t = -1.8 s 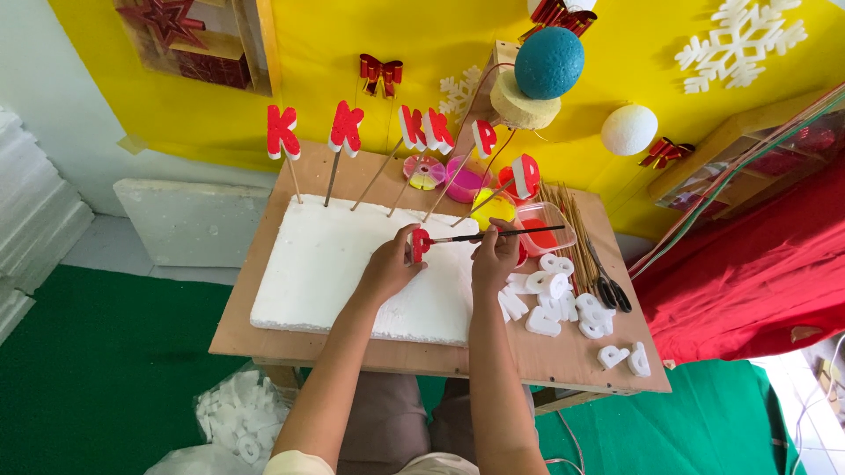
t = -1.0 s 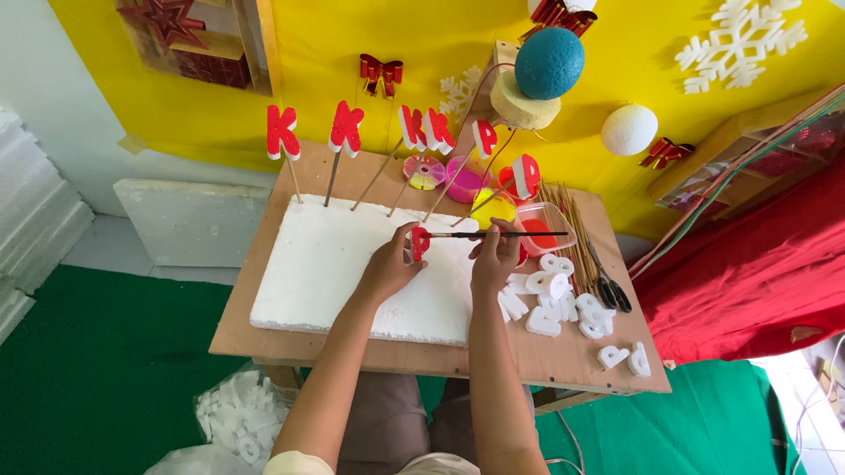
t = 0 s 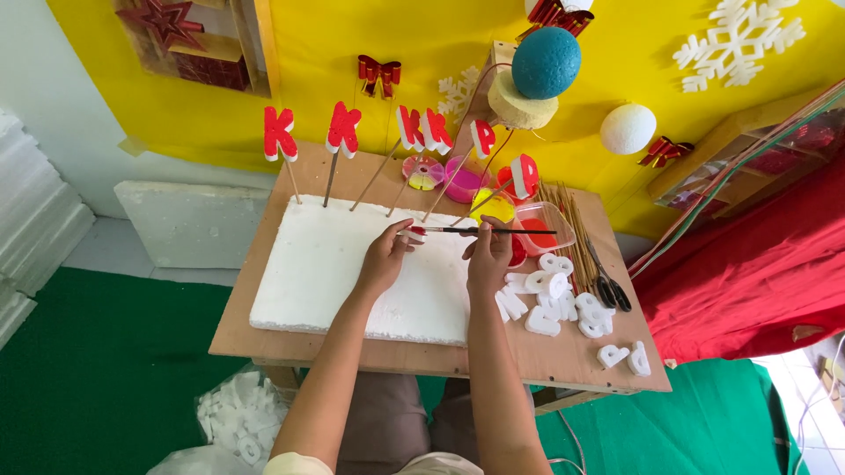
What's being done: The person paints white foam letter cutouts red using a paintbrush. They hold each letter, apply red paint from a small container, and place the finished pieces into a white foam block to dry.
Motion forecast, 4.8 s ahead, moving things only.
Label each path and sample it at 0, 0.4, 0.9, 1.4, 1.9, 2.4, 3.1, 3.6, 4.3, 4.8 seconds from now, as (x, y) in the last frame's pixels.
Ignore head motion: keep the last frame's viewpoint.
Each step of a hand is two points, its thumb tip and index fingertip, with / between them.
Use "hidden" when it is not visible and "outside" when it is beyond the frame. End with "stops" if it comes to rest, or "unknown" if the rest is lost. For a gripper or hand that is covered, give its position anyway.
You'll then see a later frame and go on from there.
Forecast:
black-handled paintbrush: (487, 231) (487, 232) (487, 233) (488, 234) (488, 234) (489, 236) (488, 233) (488, 235) (568, 209) (539, 209)
left hand: (404, 236)/(412, 219) (405, 232)/(406, 215) (400, 233)/(391, 209) (404, 234)/(397, 211) (409, 235)/(405, 212) (408, 235)/(406, 211) (409, 237)/(410, 211) (409, 235)/(409, 211) (413, 241)/(413, 217) (421, 249)/(423, 226)
right hand: (487, 222)/(484, 216) (487, 223)/(483, 217) (489, 224)/(483, 218) (490, 226)/(486, 218) (490, 226)/(486, 217) (496, 226)/(492, 217) (492, 223)/(488, 216) (492, 225)/(488, 219) (560, 209)/(562, 203) (529, 209)/(529, 205)

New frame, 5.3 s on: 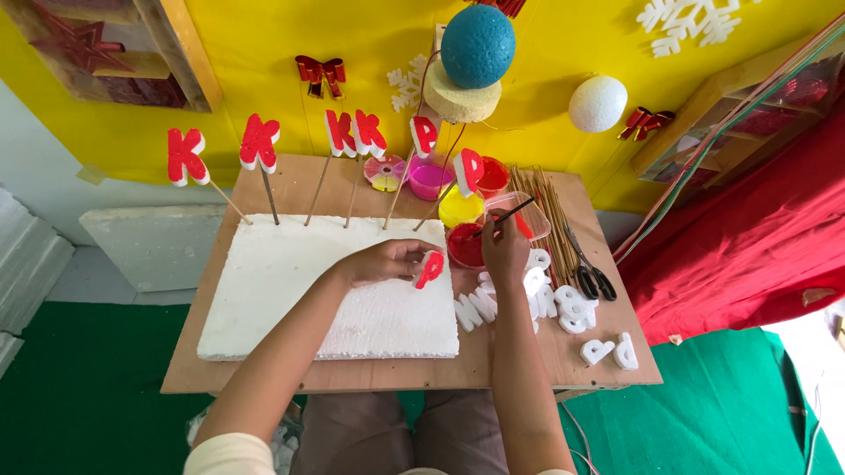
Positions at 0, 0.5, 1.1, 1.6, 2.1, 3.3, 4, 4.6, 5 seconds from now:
red-painted foam letter P: (429, 268) (425, 250) stops
black-handled paintbrush: (500, 219) (512, 220) (515, 228) (517, 230) (525, 236) (492, 236) stops
left hand: (425, 268)/(442, 249) (416, 249)/(433, 234) stops
right hand: (491, 219)/(492, 212) (503, 219)/(503, 212) (510, 224)/(508, 220) (512, 227)/(513, 221) (530, 230)/(525, 225) (497, 227)/(489, 232) stops

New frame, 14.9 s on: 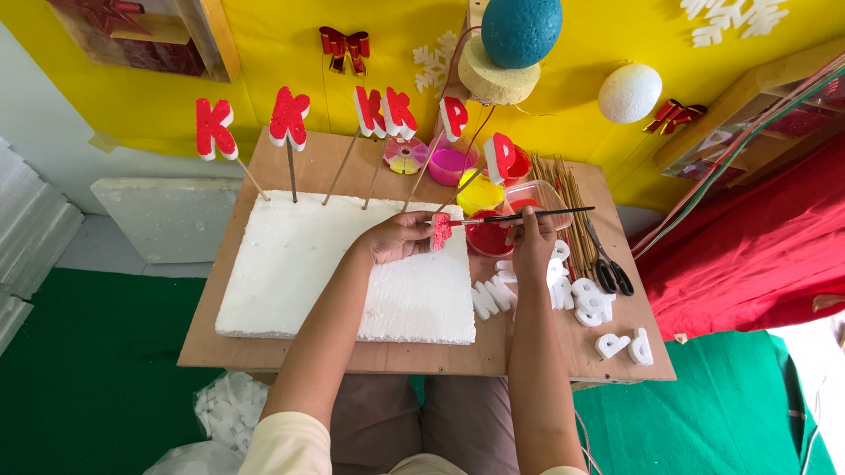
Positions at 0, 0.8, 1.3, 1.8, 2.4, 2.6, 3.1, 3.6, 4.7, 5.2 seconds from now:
black-handled paintbrush: (522, 216) (523, 217) (519, 218) (516, 219) (551, 217) (535, 216) (531, 217) (548, 219) (519, 223) (520, 222)
right hand: (528, 207)/(520, 210) (531, 208)/(524, 210) (526, 208)/(518, 211) (521, 209)/(514, 212) (547, 209)/(538, 215) (531, 208)/(524, 213) (525, 208)/(517, 213) (547, 209)/(534, 218) (530, 219)/(519, 216) (531, 218)/(521, 216)

